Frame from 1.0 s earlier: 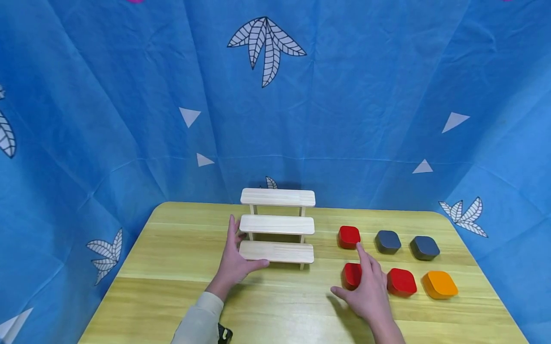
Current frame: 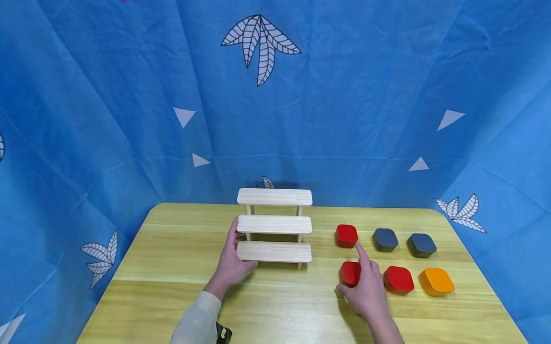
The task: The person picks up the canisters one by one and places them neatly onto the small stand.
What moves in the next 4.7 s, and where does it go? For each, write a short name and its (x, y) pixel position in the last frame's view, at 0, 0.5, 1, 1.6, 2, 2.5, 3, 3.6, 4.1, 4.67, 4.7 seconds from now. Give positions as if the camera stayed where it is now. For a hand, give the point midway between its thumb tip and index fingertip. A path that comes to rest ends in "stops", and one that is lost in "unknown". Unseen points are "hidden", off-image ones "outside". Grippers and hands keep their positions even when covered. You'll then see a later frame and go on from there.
red square canister: (350, 273) (350, 273) (350, 273) (350, 273) (348, 269) (341, 264) (328, 263) (319, 258) (315, 256) (304, 253) (304, 253)
right hand: (349, 263) (350, 261) (350, 262) (350, 263) (348, 258) (341, 251) (328, 251) (319, 249) (315, 247) (304, 245) (303, 245)

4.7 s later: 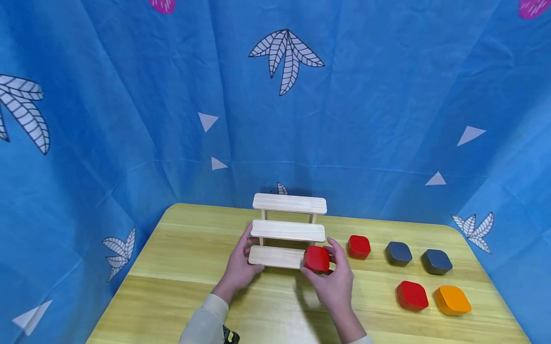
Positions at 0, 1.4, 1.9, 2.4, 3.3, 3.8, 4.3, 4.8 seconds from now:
red square canister: (317, 260) (296, 256) (289, 256) (285, 255) (274, 253) (270, 252) (267, 251) (266, 251)
right hand: (316, 252) (295, 248) (289, 248) (283, 248) (273, 246) (270, 246) stops

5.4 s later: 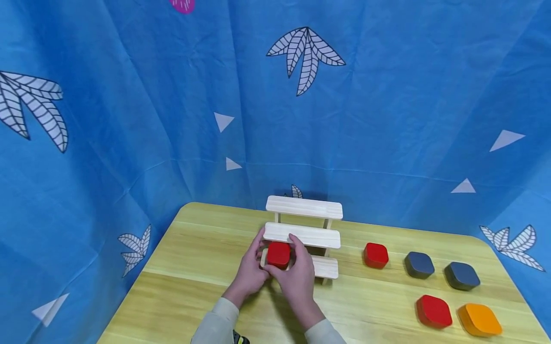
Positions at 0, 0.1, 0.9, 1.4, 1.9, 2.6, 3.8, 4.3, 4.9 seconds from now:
right hand: (279, 248) (280, 248) (289, 251) (299, 251) (313, 252) (332, 252) (364, 255) (372, 257) (382, 254)

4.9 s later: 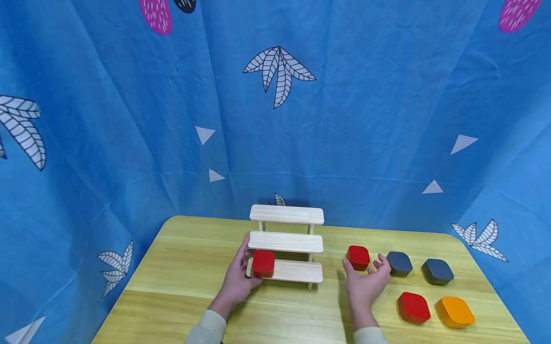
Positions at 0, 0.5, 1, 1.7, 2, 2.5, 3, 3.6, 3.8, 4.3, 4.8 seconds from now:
red square canister: (358, 257) (358, 257) (358, 257) (358, 256) (359, 256) (359, 256) (344, 254) (340, 257) (338, 259) (334, 261) (329, 263)
right hand: (364, 255) (363, 254) (362, 253) (362, 251) (364, 252) (363, 252) (353, 250) (349, 254) (347, 256) (343, 257) (339, 258)

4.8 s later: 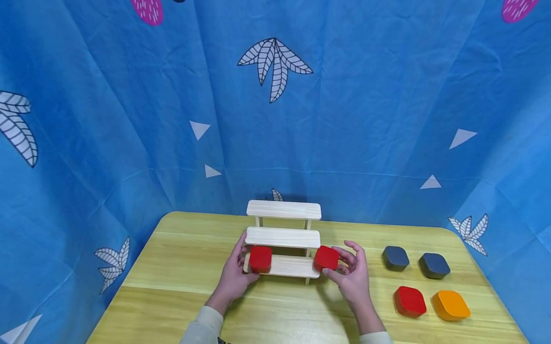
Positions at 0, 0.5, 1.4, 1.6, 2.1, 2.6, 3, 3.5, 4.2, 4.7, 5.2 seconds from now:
red square canister: (326, 259) (323, 260) (317, 262) (315, 262) (310, 262) (306, 261) stops
right hand: (336, 254) (333, 255) (327, 255) (325, 255) (322, 255) (318, 254) (316, 254) (316, 254) (341, 261) (357, 266) (373, 273)

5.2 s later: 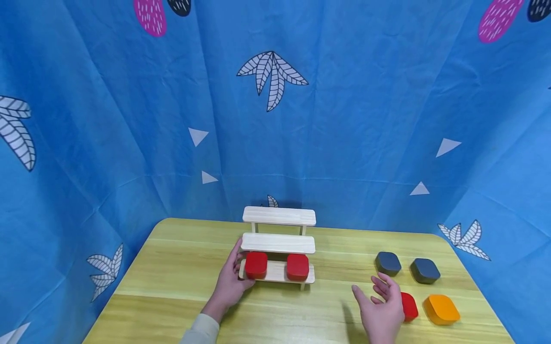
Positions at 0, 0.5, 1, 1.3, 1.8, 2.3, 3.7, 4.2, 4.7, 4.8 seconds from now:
red square canister: (406, 306) (406, 306) (406, 306) (406, 306) (406, 306) (403, 306) (404, 300) (398, 293) (394, 286) (394, 284)
right hand: (367, 277) (382, 283) (395, 288) (398, 292) (399, 299) (399, 302) (407, 295) (403, 289) (400, 282) (399, 280)

